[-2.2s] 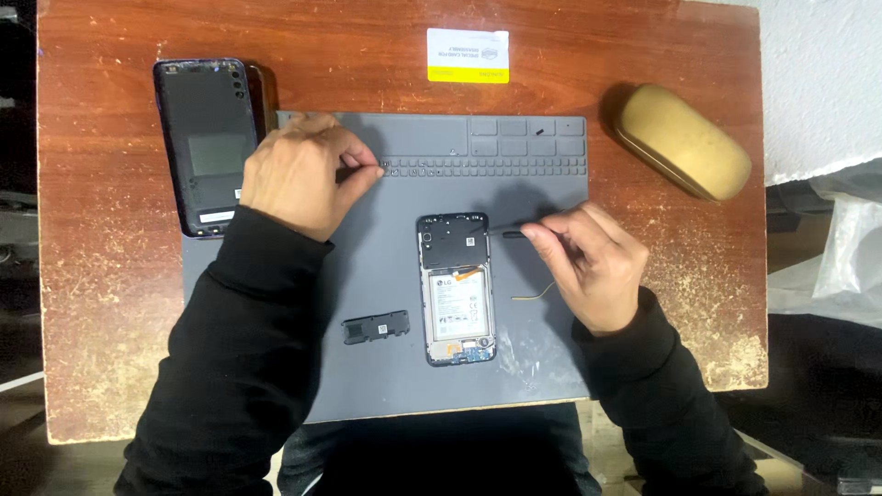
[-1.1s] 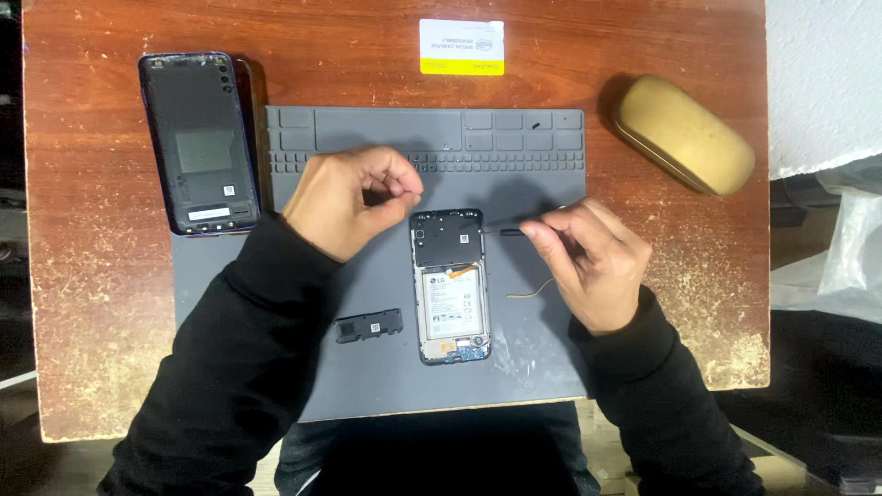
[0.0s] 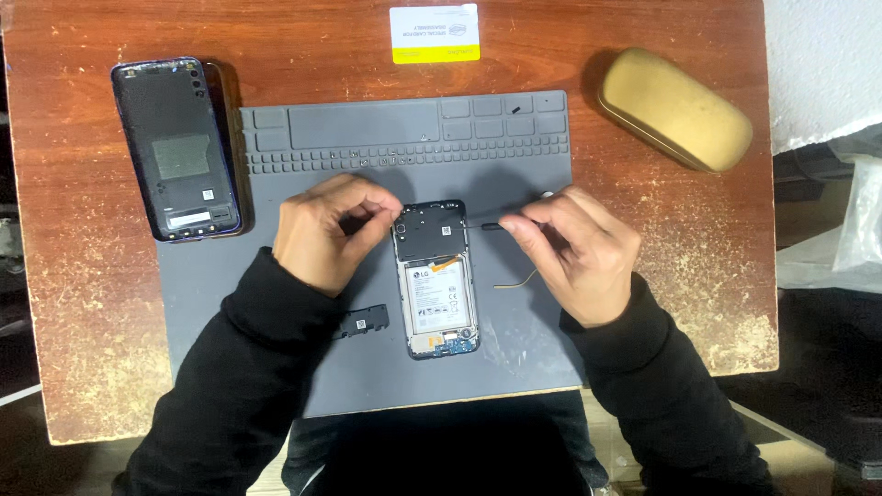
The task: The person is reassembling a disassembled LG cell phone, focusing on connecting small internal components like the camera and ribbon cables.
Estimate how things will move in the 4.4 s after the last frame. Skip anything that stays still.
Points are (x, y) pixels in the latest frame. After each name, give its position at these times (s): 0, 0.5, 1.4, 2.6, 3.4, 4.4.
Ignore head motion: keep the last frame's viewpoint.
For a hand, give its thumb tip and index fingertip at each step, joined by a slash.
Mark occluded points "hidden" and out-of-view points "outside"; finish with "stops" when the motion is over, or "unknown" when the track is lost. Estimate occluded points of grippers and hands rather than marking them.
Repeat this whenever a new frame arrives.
small black precision screwdriver: (498, 226) (497, 227) (498, 228) (458, 211) (455, 205) (467, 192)
right hand: (503, 216)/(520, 225) (505, 215)/(521, 225) (506, 216)/(524, 228) (454, 209)/(459, 208) (452, 206)/(457, 205) (466, 197)/(466, 189)

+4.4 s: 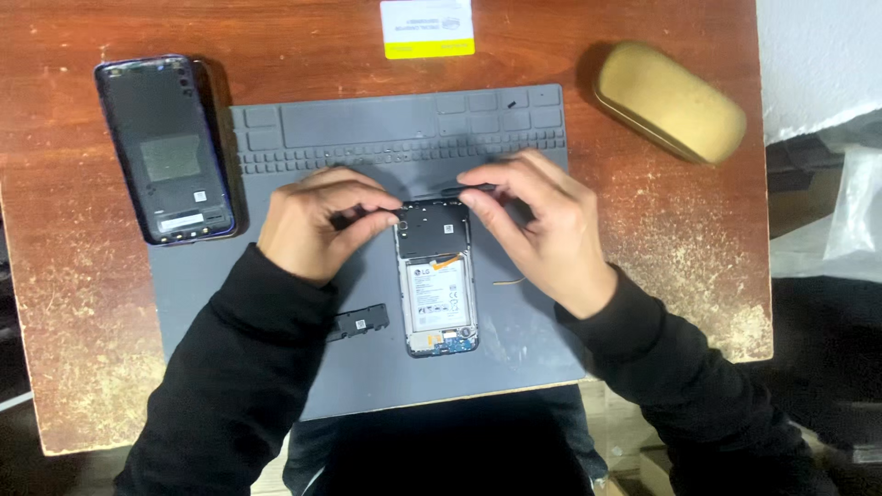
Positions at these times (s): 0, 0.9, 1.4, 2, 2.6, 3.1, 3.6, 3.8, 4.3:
small black precision screwdriver: (466, 189) (452, 183) (419, 203) (437, 176) (427, 189) (456, 178) (440, 188) stops
right hand: (465, 194)/(464, 185) (456, 169)/(451, 171) (413, 200)/(411, 199) (435, 180)/(411, 172) (428, 184)/(409, 179) (460, 169)/(444, 163) (448, 171)/(439, 182) (443, 172)/(434, 185) (442, 175)/(433, 185)

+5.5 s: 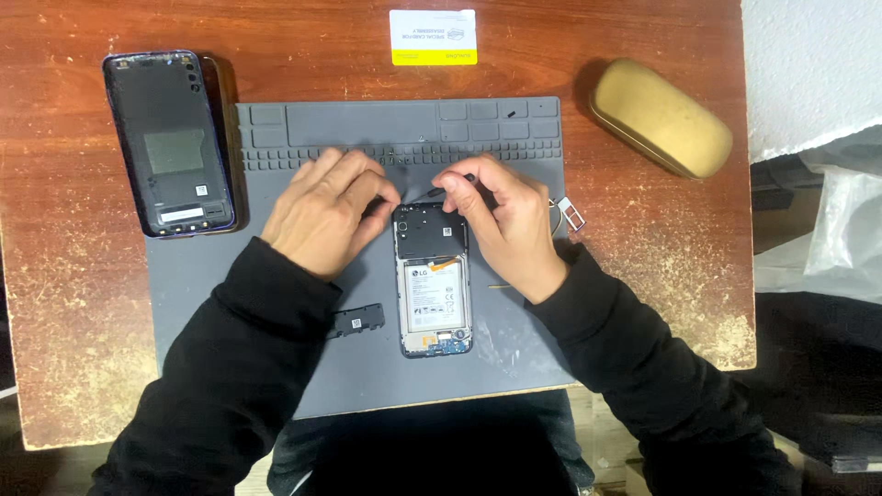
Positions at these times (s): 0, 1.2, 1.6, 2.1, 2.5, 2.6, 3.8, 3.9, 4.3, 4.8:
right hand: (451, 176)/(440, 184) (441, 191)/(438, 193) stops

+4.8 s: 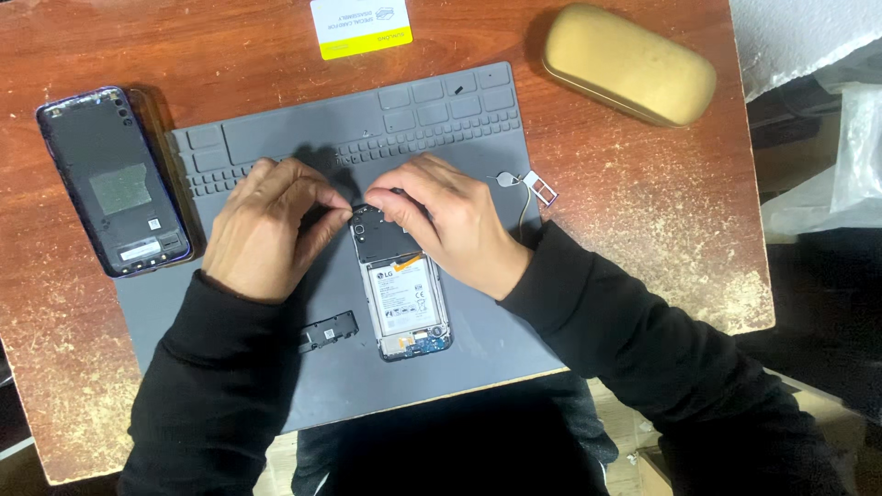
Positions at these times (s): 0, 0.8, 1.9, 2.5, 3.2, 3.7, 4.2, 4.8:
small black precision screwdriver: (386, 197) (384, 197) (382, 197) (377, 195) (360, 205) (359, 206) (348, 214) hidden
right hand: (370, 194)/(371, 199) (370, 192)/(369, 201) (369, 193)/(367, 199) (371, 192)/(372, 197) (360, 196)/(360, 202) (361, 197)/(362, 201) (335, 217)/(340, 212) (301, 224)/(326, 212)

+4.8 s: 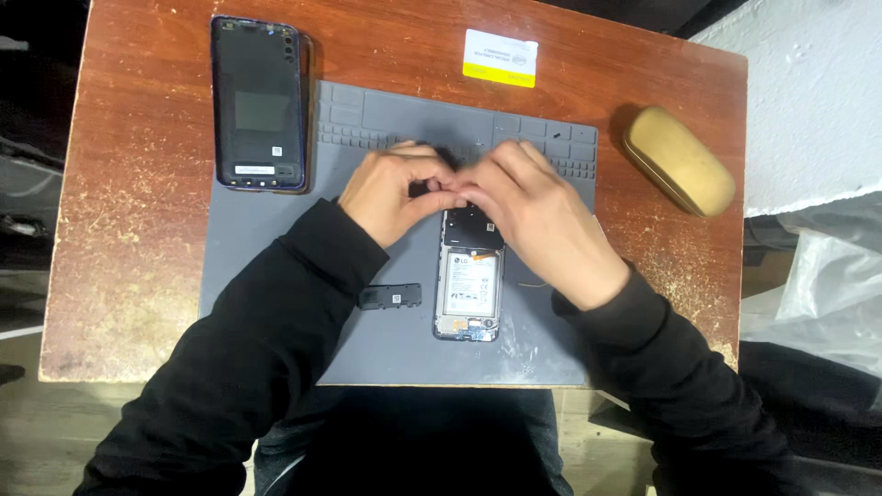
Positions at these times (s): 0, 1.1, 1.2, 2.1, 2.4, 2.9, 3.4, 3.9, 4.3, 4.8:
small black precision screwdriver: hidden hidden hidden hidden hidden (473, 182) (469, 177) (535, 156) (531, 180) (503, 180)
left hand: (465, 198)/(459, 192) (466, 196)/(460, 185) (469, 200)/(461, 189) (472, 204)/(465, 188) (471, 207)/(467, 191) (469, 203)/(462, 188) (466, 196)/(459, 185) (432, 152)/(434, 138) (413, 142)/(413, 133) (404, 143)/(402, 136)
right hand: (452, 188)/(471, 187) (447, 189)/(462, 183) (454, 187)/(471, 185) (456, 184)/(482, 186) (456, 187)/(475, 188) (451, 189)/(472, 185) (450, 190)/(465, 181) (527, 156)/(533, 152) (534, 180)/(526, 176) (505, 179)/(491, 178)

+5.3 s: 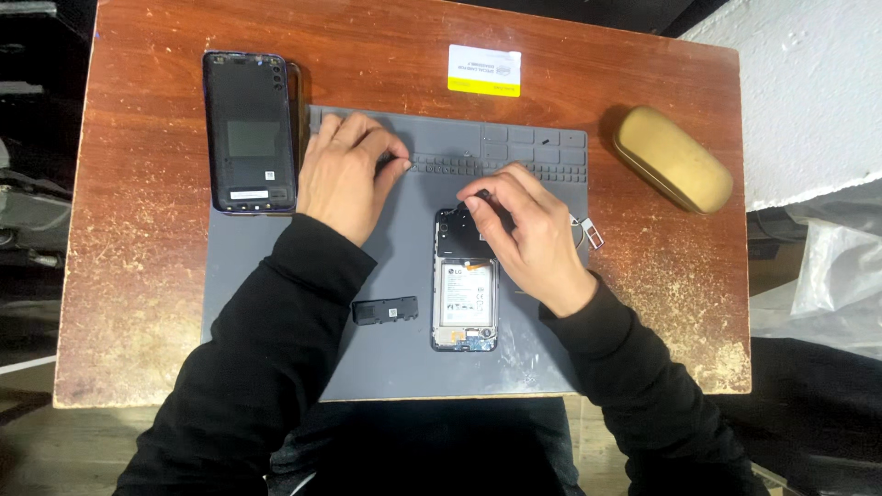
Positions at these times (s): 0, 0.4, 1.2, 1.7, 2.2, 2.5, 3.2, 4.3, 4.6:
small black precision screwdriver: (475, 198) (473, 199) (469, 199) (459, 205) (465, 196) (472, 191) (489, 227) stops
tiny screw: (411, 164) (411, 157) (419, 161) (427, 168) (434, 177) (440, 194) (437, 233) stops
left hand: (402, 164)/(398, 163) (402, 159)/(395, 162) (414, 164)/(410, 163) (420, 174)/(418, 171) (427, 181)/(427, 178) (432, 199)/(432, 196) (425, 238)/(424, 227) (427, 224)/(424, 227) (430, 223)/(425, 227)
right hand: (472, 196)/(462, 197) (466, 197)/(457, 198) (462, 198)/(453, 197) (445, 206)/(449, 205) (446, 192)/(467, 204) (451, 185)/(475, 204) (486, 221)/(491, 226) (479, 225)/(486, 225) (478, 225)/(486, 225)

